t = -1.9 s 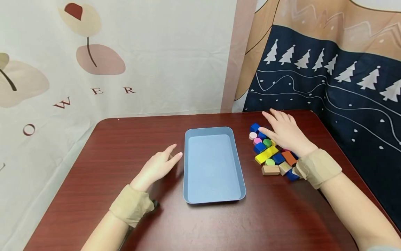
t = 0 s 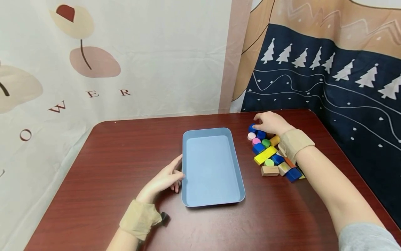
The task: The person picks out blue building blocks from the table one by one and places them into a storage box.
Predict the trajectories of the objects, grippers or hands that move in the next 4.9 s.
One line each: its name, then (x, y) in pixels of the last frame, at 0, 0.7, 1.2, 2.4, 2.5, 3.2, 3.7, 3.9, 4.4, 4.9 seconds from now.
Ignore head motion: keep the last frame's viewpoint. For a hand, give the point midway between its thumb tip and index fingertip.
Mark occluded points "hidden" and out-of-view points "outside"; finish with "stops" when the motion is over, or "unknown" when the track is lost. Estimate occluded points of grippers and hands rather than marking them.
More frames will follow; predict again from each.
blue cube block: (253, 129) (252, 128) (253, 128) (244, 124) (242, 124) (226, 122) (211, 125) (206, 129) (197, 138) (195, 142)
right hand: (249, 124) (247, 127) (247, 127) (238, 122) (236, 122) (219, 121) (204, 125) (198, 128) (190, 136) (187, 141)

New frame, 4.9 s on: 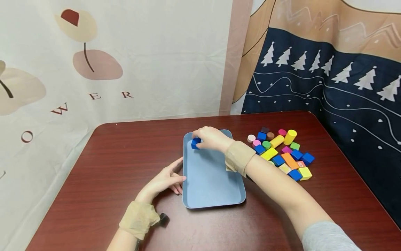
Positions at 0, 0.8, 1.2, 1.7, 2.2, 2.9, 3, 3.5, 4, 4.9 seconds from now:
right hand: (188, 142) (187, 146) (187, 147) (186, 146) (186, 146) (187, 137) (189, 135) (203, 125) (223, 119) (244, 123)

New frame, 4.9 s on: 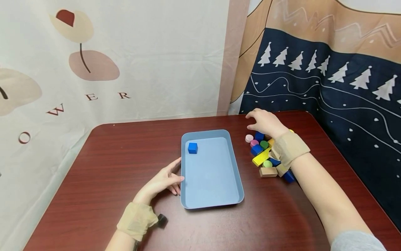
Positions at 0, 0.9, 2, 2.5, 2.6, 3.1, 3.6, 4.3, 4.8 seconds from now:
blue cube block: (259, 137) (259, 137) (259, 136) (258, 134) (257, 132) (255, 129) (249, 127) (234, 125) (219, 129)
right hand: (242, 123) (251, 132) (252, 135) (252, 133) (251, 131) (248, 127) (241, 125) (225, 124) (211, 128)

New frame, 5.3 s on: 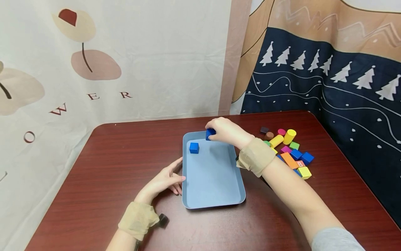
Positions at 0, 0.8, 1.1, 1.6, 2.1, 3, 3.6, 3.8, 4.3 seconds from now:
blue cube block: (211, 135) (206, 142) (205, 144) stops
right hand: (201, 134) (196, 142) (195, 144) (196, 146) (196, 146) (195, 144) (198, 135) (204, 132) (226, 125)

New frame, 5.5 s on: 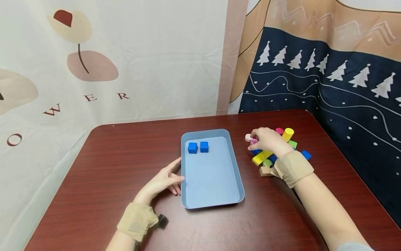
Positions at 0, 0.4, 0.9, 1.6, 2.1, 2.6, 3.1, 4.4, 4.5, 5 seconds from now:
blue cube block: (256, 151) (256, 151) (256, 148) (251, 143) (244, 138) (233, 135) (220, 136) (214, 144) stops
right hand: (245, 143) (246, 146) (247, 148) (243, 142) (235, 136) (223, 135) (210, 134) (205, 141) stops

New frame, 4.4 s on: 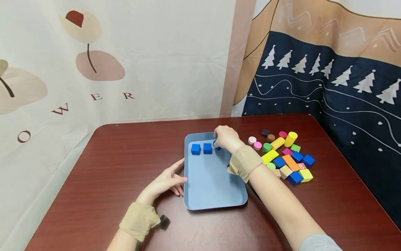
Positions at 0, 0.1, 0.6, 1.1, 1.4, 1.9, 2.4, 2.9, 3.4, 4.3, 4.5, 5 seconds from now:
right hand: (209, 142) (209, 143) (210, 144) (210, 144) (210, 145) (209, 143) (208, 138) (214, 134) (234, 133) (286, 138) (295, 139) (306, 148)

